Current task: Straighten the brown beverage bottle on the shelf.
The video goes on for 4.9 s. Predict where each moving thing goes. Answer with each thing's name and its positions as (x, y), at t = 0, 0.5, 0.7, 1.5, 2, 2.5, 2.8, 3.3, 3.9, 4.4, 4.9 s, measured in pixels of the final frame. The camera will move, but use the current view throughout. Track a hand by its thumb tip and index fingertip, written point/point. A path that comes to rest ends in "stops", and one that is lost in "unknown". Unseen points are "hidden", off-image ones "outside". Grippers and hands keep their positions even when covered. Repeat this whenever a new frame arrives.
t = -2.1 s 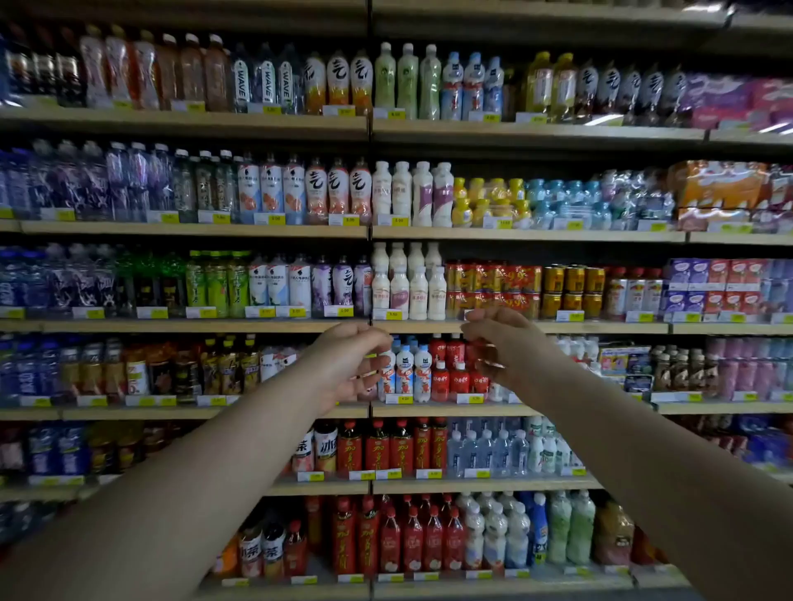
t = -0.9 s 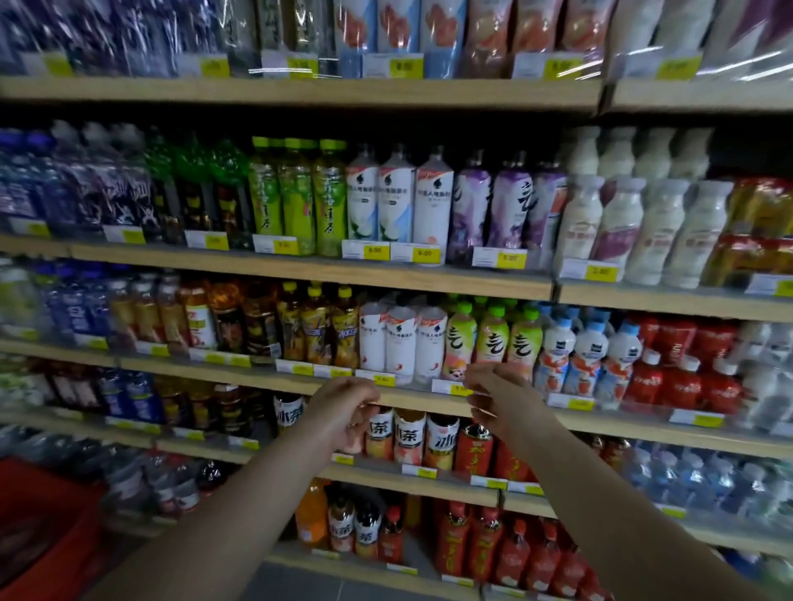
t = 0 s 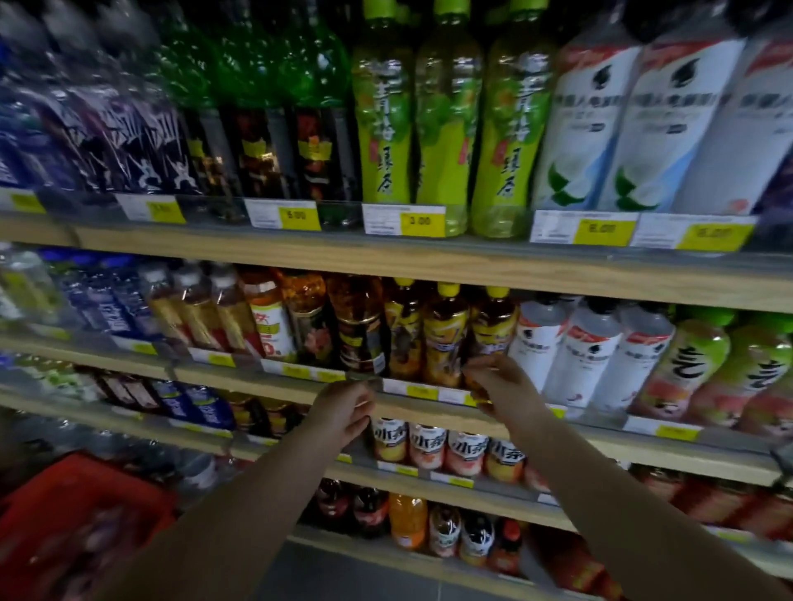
brown energy drink bottle with black cap: (359, 325) (359, 325) (364, 322) (371, 326) (355, 382) (370, 458) (360, 467) (342, 439) (353, 404) (355, 419) (355, 419)
left hand: (368, 390)/(372, 391) (312, 407)/(317, 364) (294, 425)/(297, 375) (287, 417)/(298, 378) (280, 428)/(296, 380) (309, 487)/(315, 459) (326, 490)/(334, 463) (328, 485)/(336, 465) (327, 485)/(336, 465) (332, 487)/(337, 466) (415, 504)/(424, 482)
right hand: (464, 369)/(467, 370) (343, 324)/(365, 327) (336, 314)/(361, 315) (329, 340)/(372, 337) (317, 411)/(369, 385) (342, 484)/(378, 461) (339, 486)/(367, 470) (323, 454)/(349, 441) (333, 419)/(370, 413) (376, 468)/(391, 456) (441, 529)/(450, 487)

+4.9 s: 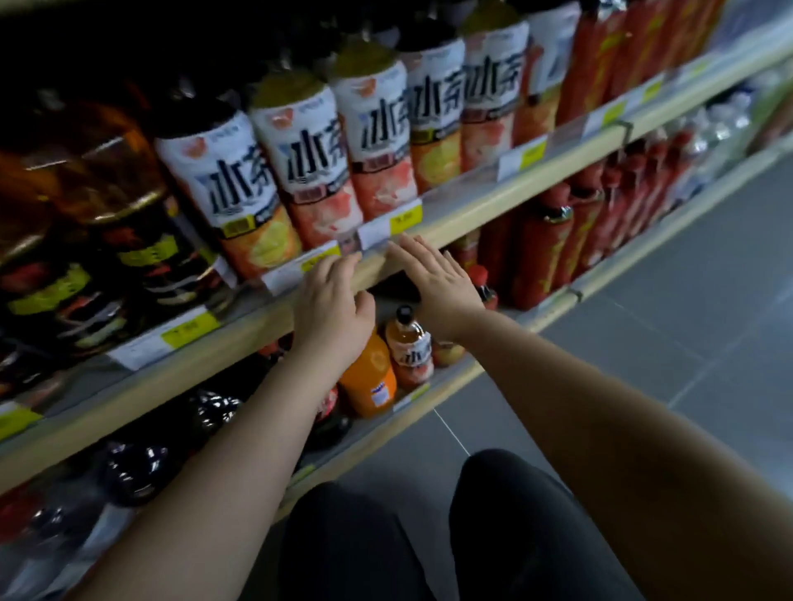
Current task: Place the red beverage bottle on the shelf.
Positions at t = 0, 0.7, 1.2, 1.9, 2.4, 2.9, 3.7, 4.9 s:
red herbal tea bottle: (481, 291) (481, 291) (481, 291) (525, 265) (571, 265) (580, 225) (679, 31) (597, 36)
left hand: (361, 290)/(352, 254) (385, 316)/(356, 265) (422, 299)/(392, 265) (546, 299)/(496, 275) (589, 296)/(546, 266) (583, 279)/(578, 225) (575, 167)/(560, 150) (574, 168)/(561, 157)
right hand: (415, 307)/(389, 239) (493, 313)/(506, 288) (465, 290)/(465, 271) (521, 236)/(539, 228) (569, 227)/(574, 203) (576, 230)/(601, 202) (694, 36)/(709, 2) (585, 43)/outside

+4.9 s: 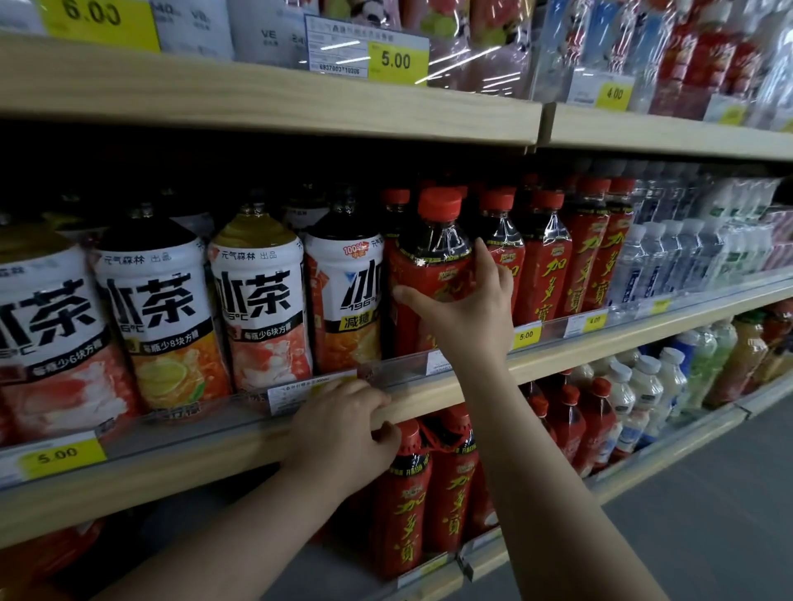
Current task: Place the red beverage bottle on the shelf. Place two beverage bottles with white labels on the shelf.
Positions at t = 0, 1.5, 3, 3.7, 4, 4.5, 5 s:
white-label lemon iced tea bottle: outside outside (356, 530) (409, 375) (411, 299) (390, 272) (364, 282)
left hand: (395, 426)/(389, 404) (184, 523)/(197, 480) (378, 474)/(338, 460) (323, 428)/(323, 417) (319, 440)/(307, 433) (328, 441)/(312, 423) (333, 452)/(310, 439)
right hand: (396, 286)/(476, 235) (265, 477)/(264, 430) (315, 583)/(394, 484) (372, 407)/(451, 334) (370, 327)/(452, 274) (346, 289)/(421, 252) (325, 310)/(385, 256)

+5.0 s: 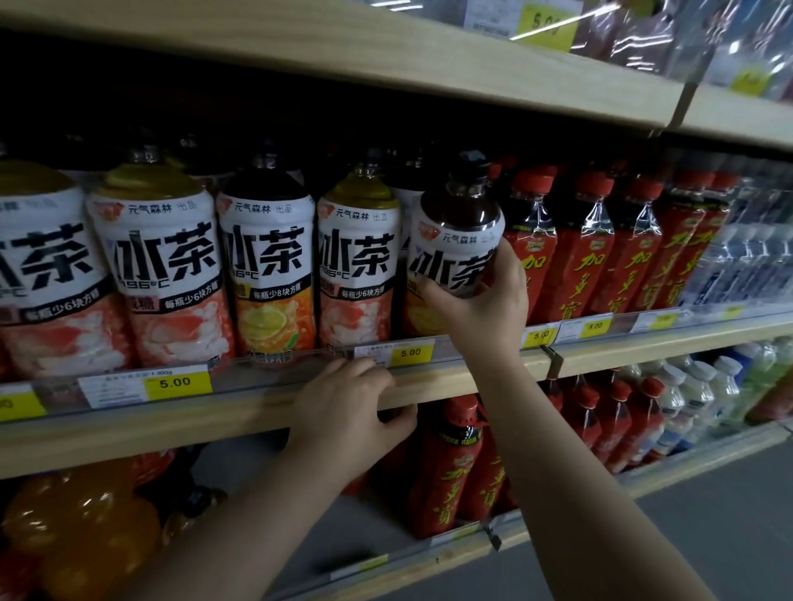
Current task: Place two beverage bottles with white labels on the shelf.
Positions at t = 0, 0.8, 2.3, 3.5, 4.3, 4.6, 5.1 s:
white-label peach iced tea bottle: (192, 512) (192, 512) (220, 550) (407, 460) (451, 339) (455, 276) (411, 243)
left hand: (415, 413)/(391, 398) (397, 413)/(386, 393) (243, 505)/(222, 500) (442, 383)/(402, 372) (331, 422)/(332, 386) (322, 398)/(334, 383) (318, 406)/(336, 381)
right hand: (420, 277)/(481, 230) (443, 332)/(462, 307) (329, 431)/(343, 389) (370, 526)/(435, 418) (418, 366)/(475, 322) (418, 280)/(472, 263) (357, 258)/(421, 238)

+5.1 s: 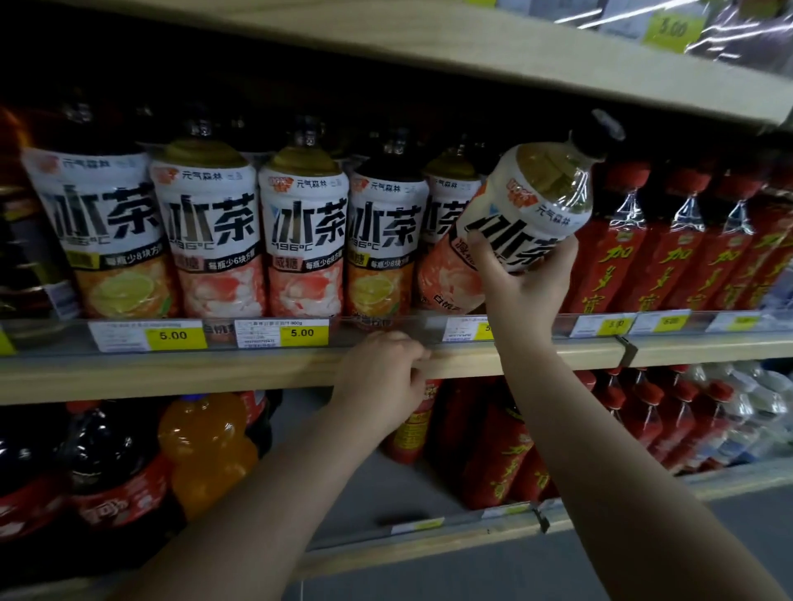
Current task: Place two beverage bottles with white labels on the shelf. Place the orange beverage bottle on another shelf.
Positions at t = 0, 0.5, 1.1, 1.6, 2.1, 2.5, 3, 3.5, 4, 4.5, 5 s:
white-label peach iced tea bottle: (514, 226) (467, 230) (461, 244) (447, 282) (447, 282) (447, 282) (447, 282) hidden hidden hidden hidden
large orange soda bottle with blue cap: (207, 452) (207, 452) (207, 452) (207, 452) (207, 452) (220, 468) (211, 468) (292, 460) (347, 440) (309, 448) (435, 552)
left hand: (417, 365)/(431, 346) (423, 369)/(430, 350) (415, 382)/(426, 358) (346, 449)/(363, 430) (229, 547)/(204, 532) (227, 460)/(181, 448) (246, 445)/(191, 426) (314, 446)/(270, 431) (367, 447)/(322, 416) (297, 413)/(286, 431) (422, 488)/(427, 519)
right hand: (475, 234)/(532, 219) (433, 239)/(496, 214) (438, 257)/(506, 222) (443, 423)/(450, 416) (329, 514)/(338, 487) (287, 494)/(295, 464) (293, 412)/(251, 418) (311, 502)/(314, 471) (326, 508)/(362, 448) (327, 492)/(347, 412) outside/(461, 518)

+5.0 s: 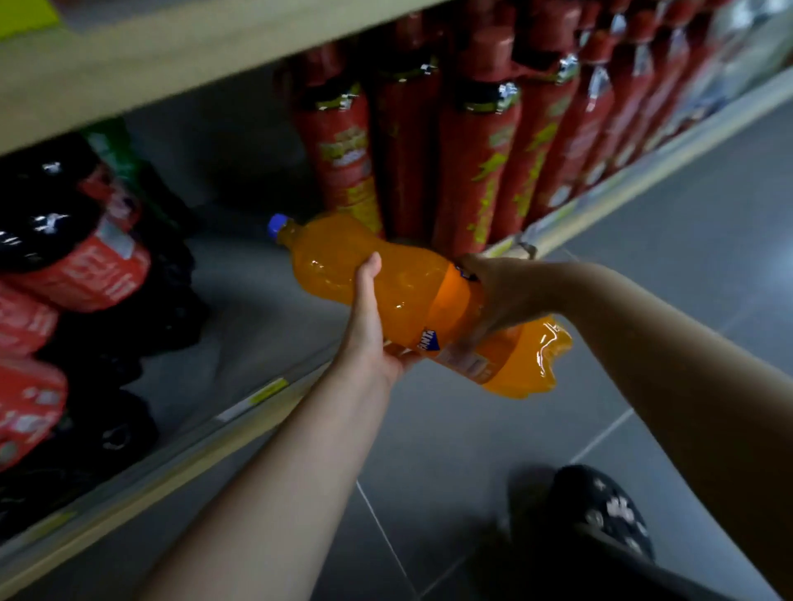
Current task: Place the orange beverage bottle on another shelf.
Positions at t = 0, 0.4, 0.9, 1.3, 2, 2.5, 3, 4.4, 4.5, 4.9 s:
large orange soda bottle with blue cap: (421, 306) (564, 348) outside hidden hidden hidden hidden outside outside outside
left hand: (382, 253)/(403, 288) (565, 282)/(541, 324) outside unknown
right hand: (448, 350)/(441, 270) (607, 395)/(594, 322) outside unknown

